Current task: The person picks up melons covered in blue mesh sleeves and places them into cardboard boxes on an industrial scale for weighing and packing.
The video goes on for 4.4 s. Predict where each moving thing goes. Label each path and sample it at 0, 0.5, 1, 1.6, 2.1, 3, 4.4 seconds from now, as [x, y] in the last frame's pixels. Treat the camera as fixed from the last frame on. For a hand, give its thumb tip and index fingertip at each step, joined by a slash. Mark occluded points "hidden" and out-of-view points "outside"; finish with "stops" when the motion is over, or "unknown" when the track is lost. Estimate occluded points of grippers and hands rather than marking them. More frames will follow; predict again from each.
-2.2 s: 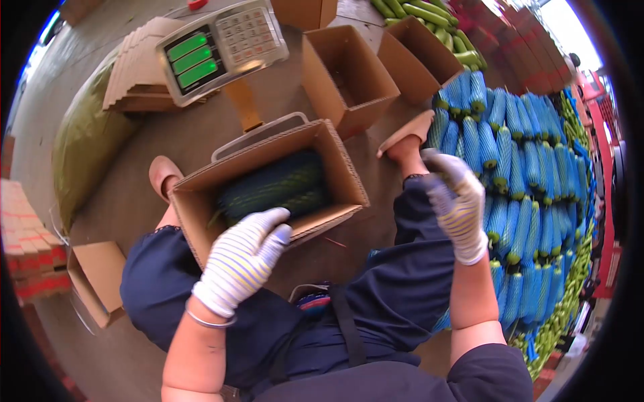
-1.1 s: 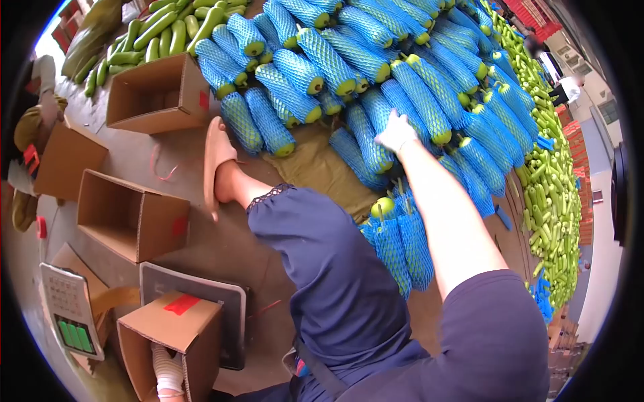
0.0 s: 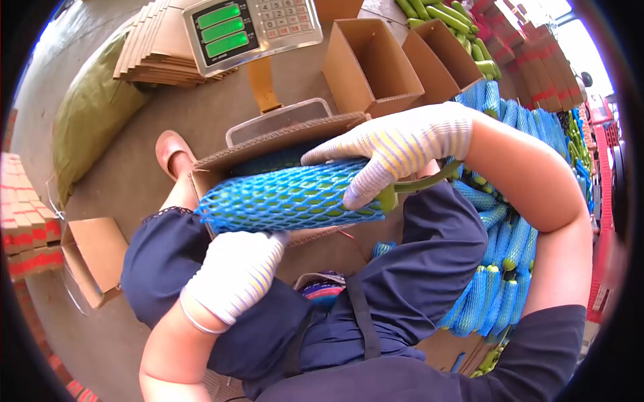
open cardboard box: [277, 176] [293, 174] [310, 181] [313, 176] [315, 171] [280, 163] [310, 165]
melon in blue mesh sleeve: [510, 218] [510, 218] [510, 218] [489, 216] [517, 220] [285, 156] [308, 151]
left hand: [269, 250]/[275, 240] [280, 246]/[288, 229] [286, 167]/[295, 147] unknown
right hand: [354, 210]/[320, 165] [331, 197]/[299, 182] [487, 207]/[496, 201] [479, 213]/[485, 228] [522, 250]/[504, 223] [343, 162]/[326, 129] [398, 190]/[402, 165]

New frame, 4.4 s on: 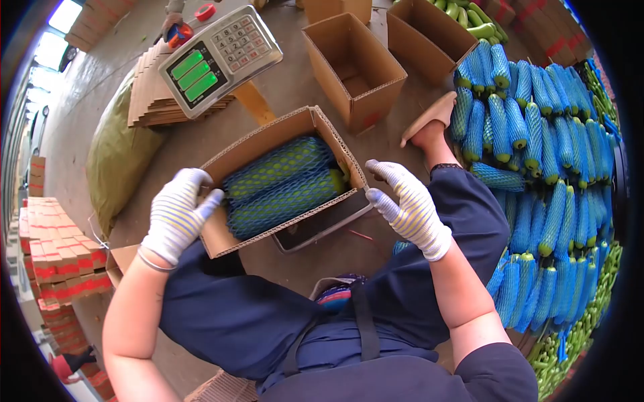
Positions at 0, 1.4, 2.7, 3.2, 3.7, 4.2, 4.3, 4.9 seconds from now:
open cardboard box: [282, 181] [151, 263] hidden hidden hidden [142, 259] stops
open cardboard box: [353, 70] [352, 82] [310, 180] [320, 179] [311, 180] [300, 185] [287, 183] [288, 190]
melon in blue mesh sleeve: [475, 129] [475, 129] [475, 129] [476, 125] [495, 141] [377, 217] [324, 222] [279, 223]
left hand: [219, 195]/[208, 184] [142, 307]/[152, 302] [290, 256]/[299, 214] [299, 233]/[309, 213] [291, 247]/[302, 226] [289, 263]/[295, 246] [280, 262]/[285, 249] [264, 263]/[276, 248]
right hand: [370, 192]/[373, 164] [336, 99]/[349, 74] [463, 183]/[463, 166] [464, 147]/[482, 141] [515, 157]/[498, 153] [440, 237]/[398, 175] [360, 228]/[339, 181] [314, 249]/[314, 200]

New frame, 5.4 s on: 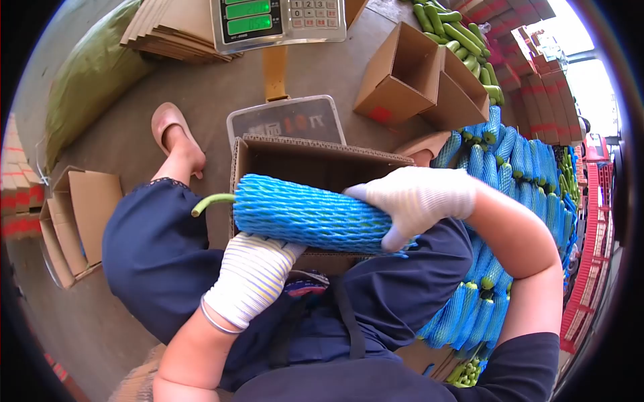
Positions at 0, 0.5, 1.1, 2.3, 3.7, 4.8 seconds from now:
open cardboard box: [317, 186] [321, 199] [323, 197] [352, 194] [358, 206] [321, 179]
melon in blue mesh sleeve: [317, 216] [301, 211] [289, 199] hidden [375, 223] [375, 223]
melon in blue mesh sleeve: [447, 152] [447, 152] [447, 152] [448, 153] [373, 180] [313, 175]
left hand: [286, 252]/[300, 238] [288, 256]/[303, 239] [291, 257]/[306, 237] [361, 197]/[348, 172] [361, 228]/[367, 144] [324, 219]/[305, 220]
right hand: [387, 244]/[351, 199] [343, 232]/[333, 204] [321, 223]/[321, 202] [442, 169]/[450, 169] [395, 251]/[422, 212] [362, 200]/[364, 167]

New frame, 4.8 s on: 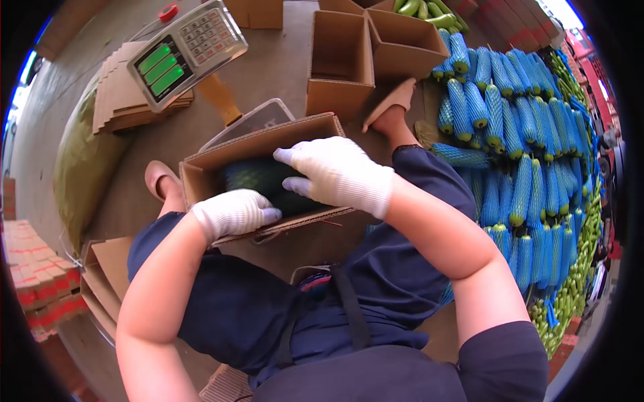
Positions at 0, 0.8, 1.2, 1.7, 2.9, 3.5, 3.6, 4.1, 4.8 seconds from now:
open cardboard box: [264, 179] [277, 187] [336, 167] [255, 187] [266, 168] [263, 186] stops
melon in blue mesh sleeve: [260, 178] [274, 172] stops
melon in blue mesh sleeve: [460, 156] [464, 157] [499, 133] [341, 187] [320, 184] [285, 202] [284, 197] [277, 202] [277, 202]
melon in blue mesh sleeve: [465, 187] [465, 187] [465, 187] [465, 187] [465, 187] [465, 187] [465, 187] [457, 187] [523, 170]
left hand: [276, 213]/[267, 219] [264, 199]/[256, 194] [345, 218]/[329, 164] [302, 232]/[295, 146] [286, 230]/[288, 162] [264, 225]/[275, 176] [265, 220]/[275, 172] [260, 190]/[261, 154] [263, 208]/[254, 159]
right hand: [296, 184]/[290, 153] [439, 157]/[436, 137] [496, 138]/[522, 122] [502, 239]/[477, 125] [359, 188]/[365, 174] [383, 188]/[387, 178] [448, 173]/[448, 160] [453, 186]/[468, 185] [540, 186]/[512, 145]

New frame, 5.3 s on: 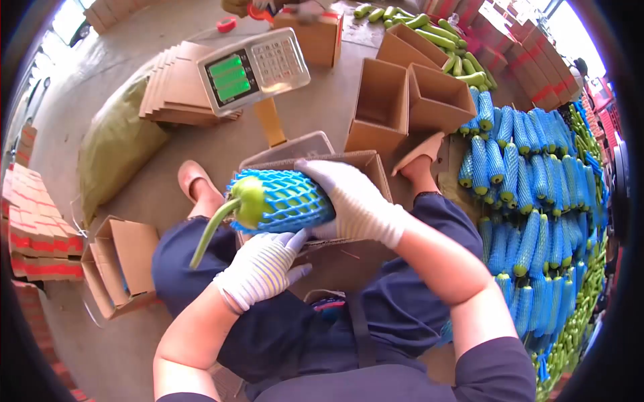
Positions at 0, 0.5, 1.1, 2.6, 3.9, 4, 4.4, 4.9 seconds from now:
open cardboard box: [317, 196] [308, 198] [304, 196] [146, 220] hidden hidden hidden hidden
open cardboard box: [380, 106] [380, 106] [380, 106] [380, 106] [280, 195] [282, 187] [296, 195] [286, 187]
melon in blue mesh sleeve: [282, 201] [304, 184] [337, 183] [337, 183] hidden hidden hidden hidden
melon in blue mesh sleeve: [497, 307] [497, 307] [497, 307] [497, 307] [497, 307] [497, 307] [497, 300] [513, 282]
left hand: [308, 264]/[307, 234] [292, 256]/[293, 220] [323, 213]/[334, 180] [139, 260]/[143, 260] [309, 241]/[317, 221] [295, 233]/[301, 218] [343, 221]/[348, 186] [505, 267]/[493, 247]
right hand: [320, 224]/[307, 161] [338, 194]/[334, 167] [385, 198]/[396, 168] [200, 194]/[194, 170] [432, 246]/[439, 235] [491, 252]/[501, 243] [487, 309]/[505, 302] [526, 287]/[512, 272]

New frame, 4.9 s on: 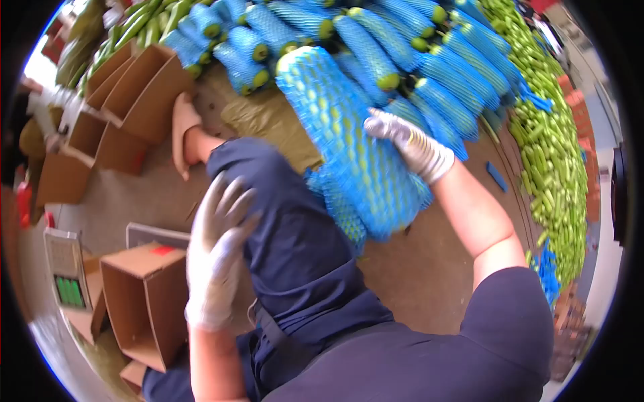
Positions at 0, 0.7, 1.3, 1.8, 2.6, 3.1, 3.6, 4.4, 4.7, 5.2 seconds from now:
open cardboard box: [146, 304] [146, 304] [137, 291] [136, 292] [133, 286] [136, 272] [135, 270] [128, 262] [127, 269] [127, 269]
melon in blue mesh sleeve: [347, 141] [113, 315] [126, 302] [128, 295] [259, 82] [286, 117] [265, 119] stops
melon in blue mesh sleeve: [249, 43] [249, 43] [249, 43] [249, 43] [249, 43] [249, 43] [249, 43] [244, 52] [218, 64] [90, 302]
left hand: [218, 228]/[225, 185] [128, 322]/[112, 290] [139, 302]/[137, 278] [138, 308]/[131, 280] [103, 300]/[98, 270] [153, 299]/[126, 285] [158, 295]/[130, 287] [151, 292]/[131, 287] [132, 284]/[109, 269] [71, 338]/[84, 283]
right hand: [373, 125]/[345, 120] [175, 246]/[158, 221] [129, 252]/[137, 245] [130, 256]/[134, 249] [265, 95]/[268, 77] [286, 119]/[296, 103] [253, 54]/[258, 26] [238, 54]/[253, 50] [230, 52]/[225, 66] [146, 177]/[146, 174]

